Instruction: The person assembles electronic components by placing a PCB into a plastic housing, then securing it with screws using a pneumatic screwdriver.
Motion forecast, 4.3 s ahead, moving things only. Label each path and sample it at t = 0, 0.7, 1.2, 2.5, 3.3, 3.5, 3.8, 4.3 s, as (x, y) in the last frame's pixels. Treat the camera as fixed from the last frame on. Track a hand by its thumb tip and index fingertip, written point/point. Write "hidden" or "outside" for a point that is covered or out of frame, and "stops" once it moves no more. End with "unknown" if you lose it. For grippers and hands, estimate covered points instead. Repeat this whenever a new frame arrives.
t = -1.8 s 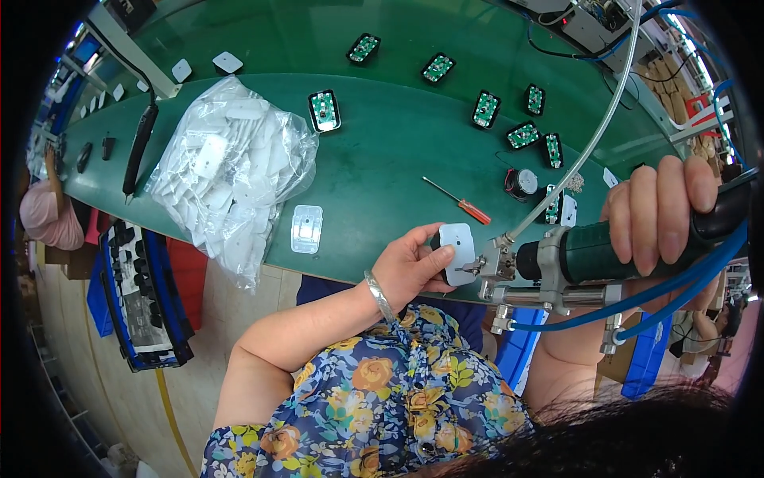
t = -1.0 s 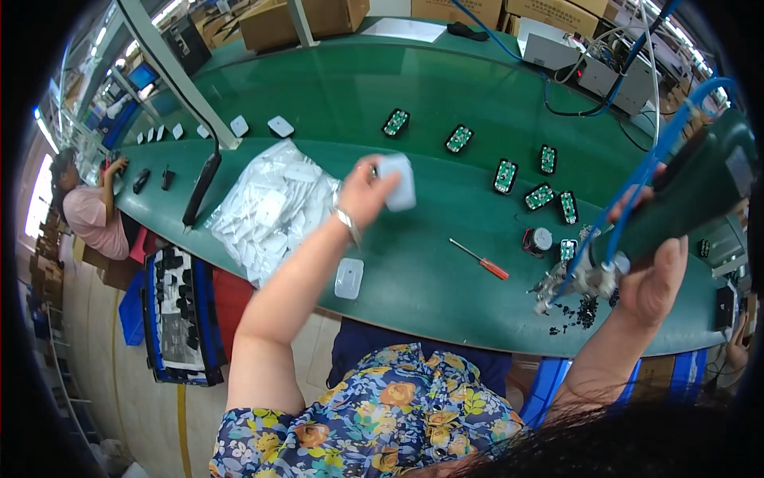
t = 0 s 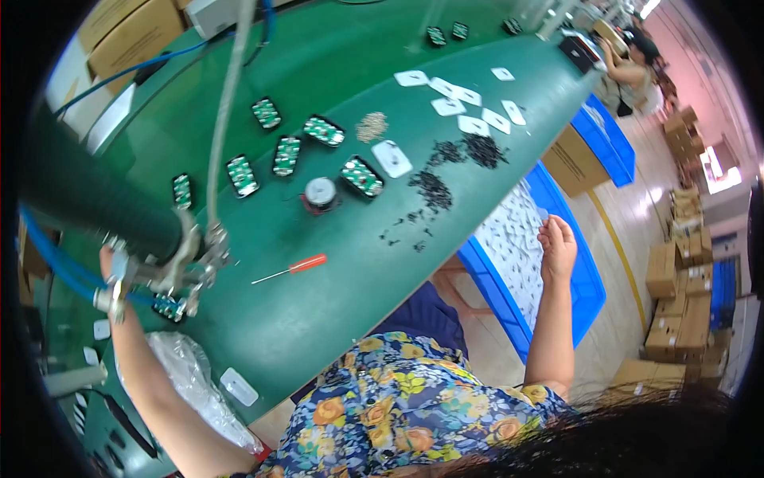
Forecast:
green pneumatic screwdriver: (101, 206) (101, 206) (101, 206) (101, 206) (101, 206) (101, 206) (101, 206) (300, 55)
black housing with circuit board: (181, 283) (295, 390) (382, 338) (316, 332) (306, 325) (298, 331) (289, 332) (296, 363)
white plastic cover: hidden hidden hidden hidden (320, 314) (316, 323) (309, 335) (303, 353)
left hand: (135, 253)/(125, 245) (273, 387)/(270, 366) (357, 337)/(347, 318) (341, 334)/(296, 313) (335, 332)/(290, 308) (328, 336)/(282, 305) (313, 336)/(291, 308) (297, 347)/(288, 324)
right hand: (556, 221)/(553, 217) (476, 228)/(480, 225) (467, 207)/(469, 210) (354, 282)/(317, 298) (340, 302)/(315, 297) (329, 329)/(315, 293) (327, 337)/(310, 305) (319, 106)/(298, 11)

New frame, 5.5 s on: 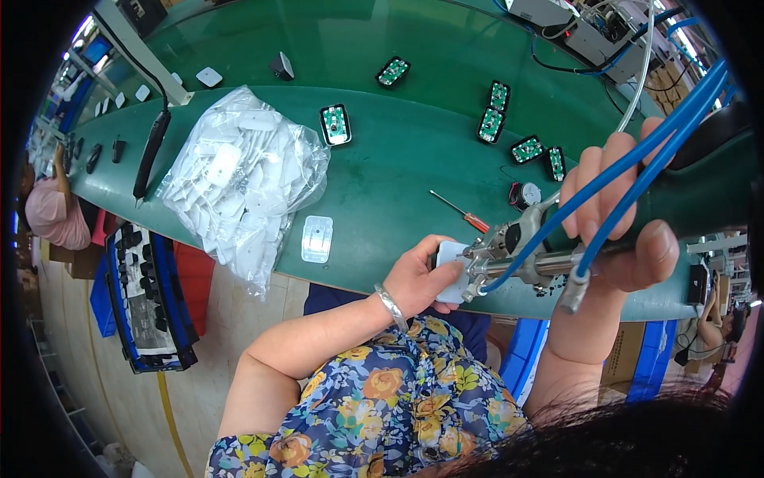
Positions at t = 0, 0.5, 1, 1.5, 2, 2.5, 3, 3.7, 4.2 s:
green pneumatic screwdriver: (639, 209) (632, 216) (644, 236) (651, 217) (647, 236) (634, 231) (682, 234) (499, 26) (499, 26)
black housing with circuit board: (444, 271) (436, 260) (450, 263) (437, 250) (461, 265) (458, 259) (408, 228) (293, 70) (293, 70)
white plastic cover: (451, 271) (441, 260) (455, 262) (442, 249) (466, 264) (464, 258) (413, 226) (294, 69) (294, 69)
left hand: (466, 264)/(466, 251) (440, 249)/(448, 243) (450, 248)/(463, 245) (442, 241)/(450, 232) (463, 254)/(473, 246) (464, 251)/(468, 237) (421, 210)/(422, 193) (343, 63)/(324, 47) (295, 43)/(301, 45)
right hand: (671, 243)/(641, 95) (704, 241)/(662, 104) (703, 271)/(673, 114) (710, 246)/(674, 147) (715, 279)/(683, 125) (683, 271)/(656, 142) (711, 271)/(681, 172) (632, 327)/(633, 318) (546, 345)/(549, 345)

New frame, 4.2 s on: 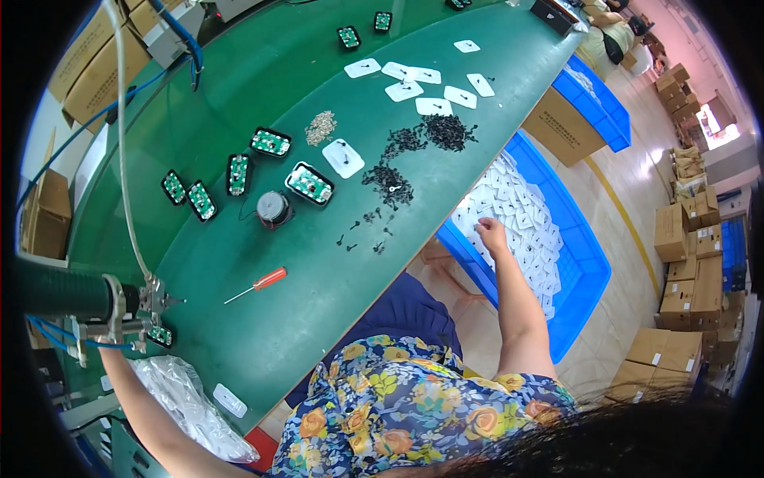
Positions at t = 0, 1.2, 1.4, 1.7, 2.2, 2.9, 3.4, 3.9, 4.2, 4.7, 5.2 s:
green pneumatic screwdriver: (66, 293) (66, 293) (66, 293) (66, 293) (66, 293) (66, 293) (184, 54) (350, 62) (363, 72) (357, 100) (385, 81)
black housing with circuit board: hidden (346, 322) (305, 336) (275, 344) (275, 333) (263, 348) (261, 373) (282, 356) (288, 354) (281, 350) (271, 348)
white plastic cover: hidden (442, 256) (342, 295) (290, 323) (284, 335) (277, 351) (264, 368) (279, 358) (283, 358) (276, 353) (270, 347)
left hand: (107, 304)/(111, 297) (328, 309)/(344, 286) (288, 321)/(302, 301) (301, 341)/(255, 320) (305, 335)/(255, 317) (278, 347)/(258, 324) (256, 360)/(248, 341) (274, 355)/(268, 334) (278, 355)/(274, 333) (274, 352)/(269, 331) (259, 351)/(261, 328)
right hand: (486, 226)/(490, 222) (461, 256)/(446, 240) (373, 276)/(342, 276) (322, 296)/(285, 307) (317, 320)/(282, 310) (294, 355)/(280, 325) unknown

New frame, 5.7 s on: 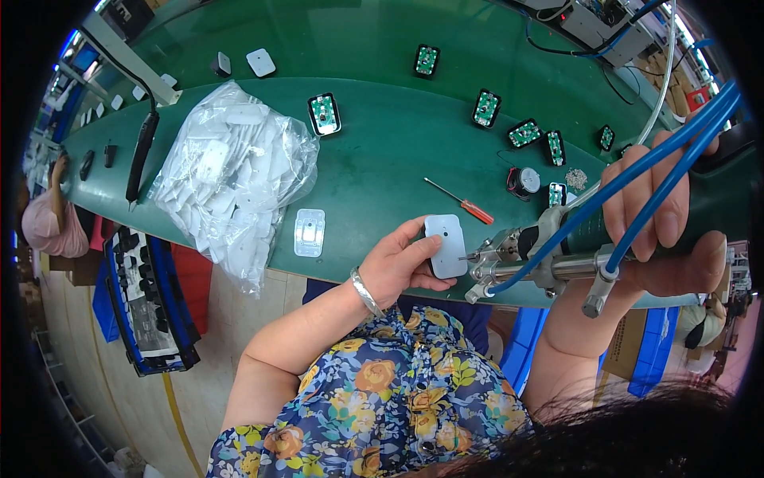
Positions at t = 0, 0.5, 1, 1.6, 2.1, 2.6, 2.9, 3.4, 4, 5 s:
green pneumatic screwdriver: (639, 217) (657, 201) (646, 228) (632, 220) (632, 227) (631, 231) (627, 231) (681, 237) (680, 133) outside
black housing with circuit board: (441, 246) (420, 235) (446, 251) (442, 245) (443, 249) (455, 254) (453, 250) (403, 232) (312, 67) hidden
white plastic cover: (445, 246) (424, 233) (450, 251) (447, 244) (448, 248) (461, 253) (460, 249) (409, 231) (314, 65) hidden
left hand: (443, 239)/(452, 225) (425, 228)/(430, 213) (448, 245)/(454, 223) (443, 240)/(447, 219) (444, 243)/(447, 222) (457, 248)/(461, 228) (456, 246)/(455, 224) (416, 218)/(420, 197) (329, 63)/(313, 61) (252, 48)/(258, 47)
right hand: (721, 278)/(702, 127) (733, 245)/(708, 115) (739, 297)/(709, 140) (719, 286)/(702, 150) (738, 284)/(710, 127) (729, 303)/(711, 136) (711, 310)/(703, 159) (731, 309)/(713, 169) (702, 218)/(700, 172) (548, 307)/(550, 308)

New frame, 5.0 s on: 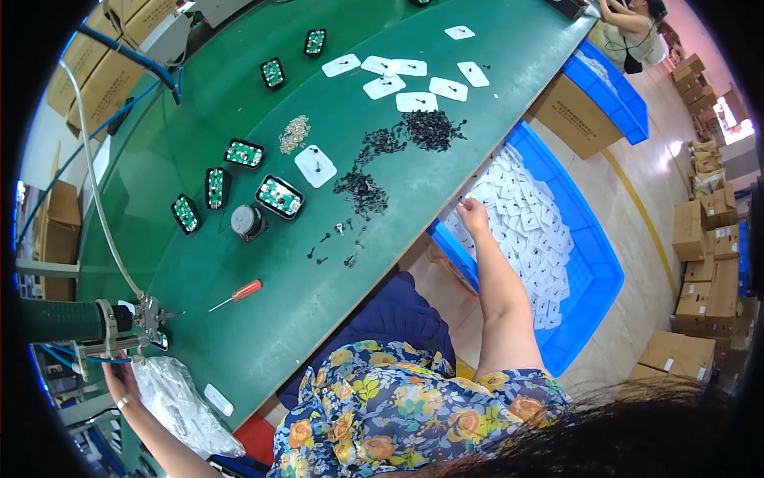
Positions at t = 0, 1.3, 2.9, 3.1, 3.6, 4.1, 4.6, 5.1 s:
green pneumatic screwdriver: (66, 320) (66, 320) (66, 320) (66, 320) (163, 74) (223, 117) (256, 132) (241, 135)
black housing with circuit board: hidden (252, 373) (258, 356) (254, 355) (265, 373) (280, 355) (279, 351) (271, 347)
white plastic cover: hidden (299, 340) (258, 362) (253, 369) (252, 384) (262, 370) (258, 368) (256, 358)
left hand: (111, 354)/(113, 345) (250, 373)/(246, 344) (257, 384)/(226, 340) (255, 374)/(233, 348) (245, 378)/(238, 358) (254, 364)/(252, 346) (249, 361)/(250, 342) (247, 353)/(244, 337)
right hand: (464, 208)/(469, 204) (316, 315)/(303, 312) (272, 360)/(257, 331) (271, 369)/(255, 347) (65, 294)/(60, 206) unknown

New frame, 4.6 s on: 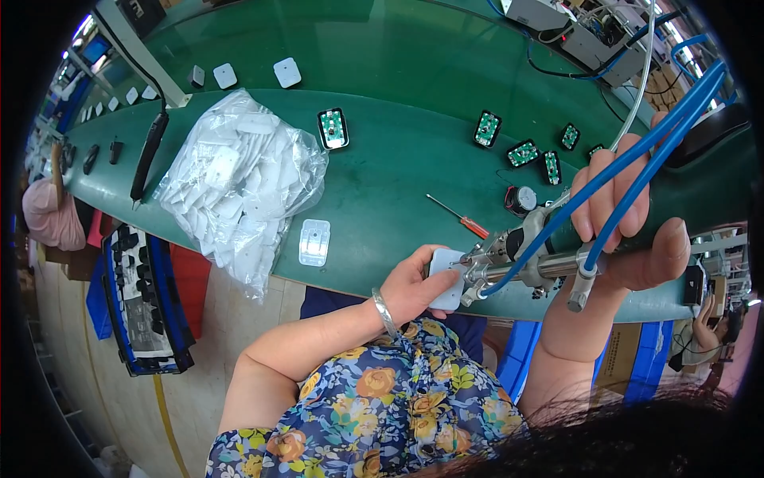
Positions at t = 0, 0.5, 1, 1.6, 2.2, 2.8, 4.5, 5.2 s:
green pneumatic screwdriver: (627, 209) (616, 194) (624, 240) (615, 254) (623, 252) (619, 263) outside outside
black housing with circuit board: (441, 278) (436, 268) (431, 261) (440, 268) (445, 266) (451, 272) hidden (403, 73)
white plastic cover: (446, 278) (442, 268) (435, 261) (446, 269) (449, 266) (458, 271) hidden (404, 73)
left hand: (461, 270)/(461, 256) (450, 260)/(450, 244) (436, 250)/(445, 237) (450, 257)/(454, 243) (445, 255)/(455, 241) (454, 263)/(462, 246) (494, 143)/(486, 131) (378, 97)/(385, 94)
right hand: (693, 235)/(648, 85) (673, 238)/(650, 115) (709, 277)/(676, 130) (686, 322)/(685, 174) (715, 286)/(683, 147) (696, 328)/(690, 166) (640, 341)/(648, 330) (545, 325)/(545, 329)

